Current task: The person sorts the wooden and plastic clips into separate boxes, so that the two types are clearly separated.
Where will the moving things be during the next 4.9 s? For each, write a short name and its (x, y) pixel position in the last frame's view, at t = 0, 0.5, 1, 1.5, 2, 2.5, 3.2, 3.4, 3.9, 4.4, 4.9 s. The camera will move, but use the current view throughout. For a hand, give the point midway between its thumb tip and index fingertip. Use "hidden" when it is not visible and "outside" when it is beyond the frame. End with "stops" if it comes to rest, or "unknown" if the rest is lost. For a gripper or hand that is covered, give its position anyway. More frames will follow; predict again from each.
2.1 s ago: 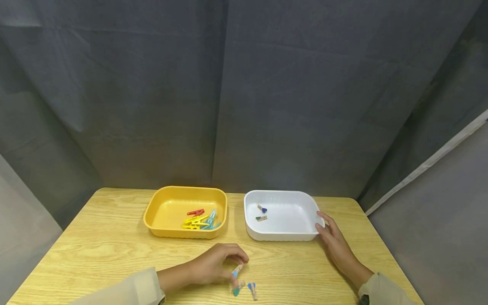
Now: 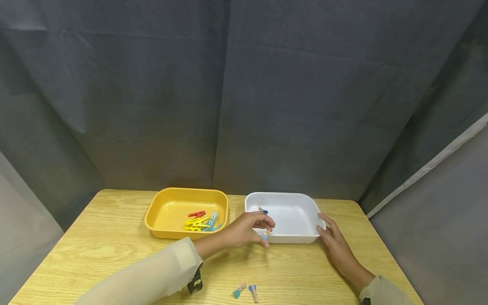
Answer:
wooden clip with light blue heart: (266, 235) (270, 227) (271, 221) (272, 220) (268, 225) (264, 230) stops
left hand: (279, 235) (281, 227) (283, 220) (284, 219) (284, 219) (284, 220) (282, 227) (281, 229) (278, 237) (275, 245) (270, 252)

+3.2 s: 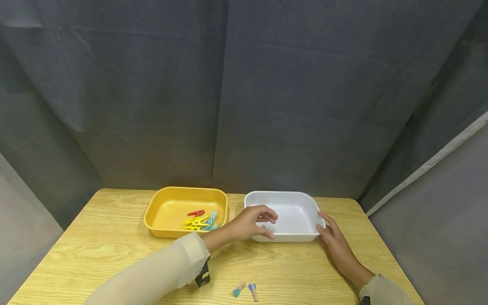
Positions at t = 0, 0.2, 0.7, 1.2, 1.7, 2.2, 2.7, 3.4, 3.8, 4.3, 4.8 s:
wooden clip with teal heart: (239, 290) (239, 290) (239, 290) (239, 290) (239, 290) (239, 290) (239, 290) (239, 290) (241, 288) (243, 284) (246, 278)
left hand: (282, 225) (280, 228) (277, 236) (275, 244) (270, 251) (264, 260) (257, 275) (253, 283) (252, 284) (253, 279) (256, 274)

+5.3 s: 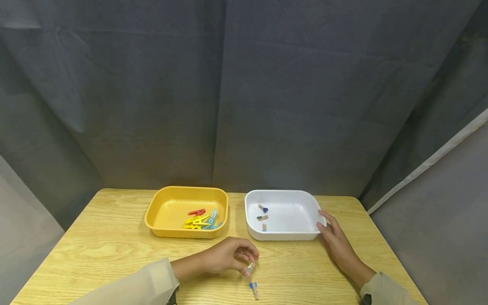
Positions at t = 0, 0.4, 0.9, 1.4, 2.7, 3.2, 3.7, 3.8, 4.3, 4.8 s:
wooden clip with teal heart: (250, 268) (255, 260) (262, 246) (269, 234) (278, 219) (282, 215) (276, 227) stops
left hand: (261, 262) (265, 256) (271, 243) (278, 232) (289, 218) (294, 214) stops

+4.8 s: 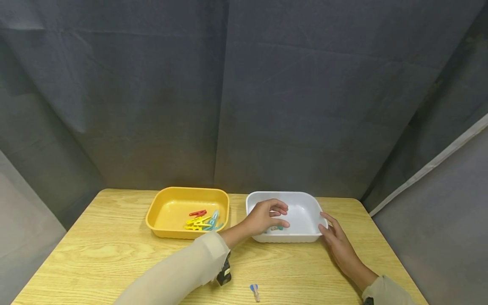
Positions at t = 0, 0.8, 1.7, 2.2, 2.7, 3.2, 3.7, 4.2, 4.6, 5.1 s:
left hand: (294, 215) (293, 220) (291, 229) (288, 236) (283, 247) (276, 261) (271, 274) (269, 283) stops

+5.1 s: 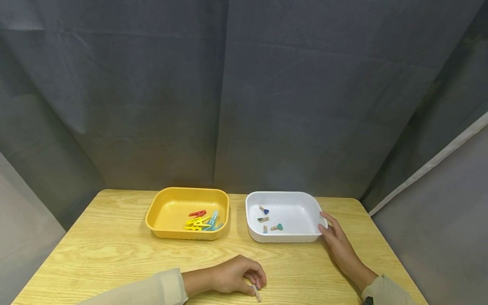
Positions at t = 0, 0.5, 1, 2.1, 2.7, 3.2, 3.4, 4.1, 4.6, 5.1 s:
wooden clip with blue heart: (256, 292) (259, 292) (261, 288) (269, 261) (274, 246) (276, 231) (277, 227) (277, 216) (280, 210) (284, 206)
left hand: (267, 286) (268, 284) (270, 280) (276, 254) (281, 239) (282, 226) (281, 222) (283, 212) (285, 206) (289, 201)

